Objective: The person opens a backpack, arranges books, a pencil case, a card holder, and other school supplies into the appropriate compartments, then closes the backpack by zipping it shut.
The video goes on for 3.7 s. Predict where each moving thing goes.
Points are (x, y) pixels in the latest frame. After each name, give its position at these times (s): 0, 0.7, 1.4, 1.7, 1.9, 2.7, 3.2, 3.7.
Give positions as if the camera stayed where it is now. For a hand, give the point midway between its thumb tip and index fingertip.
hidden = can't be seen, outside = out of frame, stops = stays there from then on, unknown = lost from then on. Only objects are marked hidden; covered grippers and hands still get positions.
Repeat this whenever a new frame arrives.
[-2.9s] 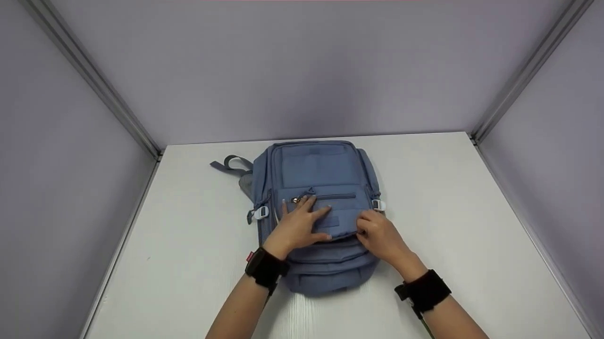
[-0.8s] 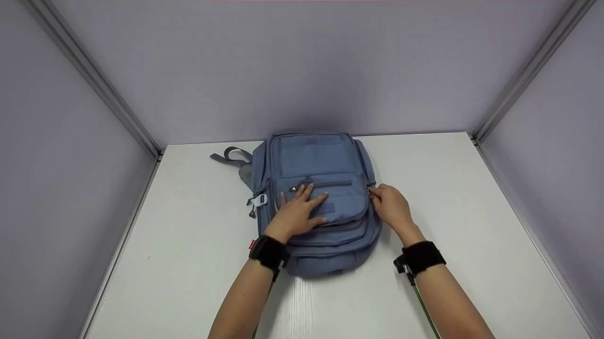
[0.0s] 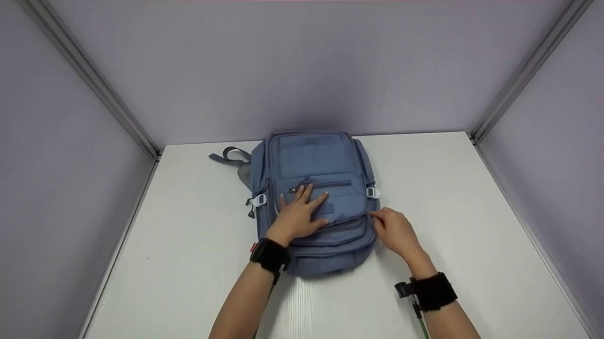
right hand: (371, 217) (342, 236) (341, 239) (336, 245) (338, 237) (341, 226) stops

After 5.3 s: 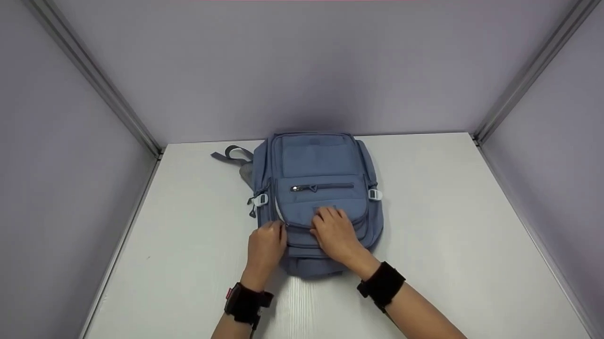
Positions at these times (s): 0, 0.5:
left hand: (281, 225) (269, 216)

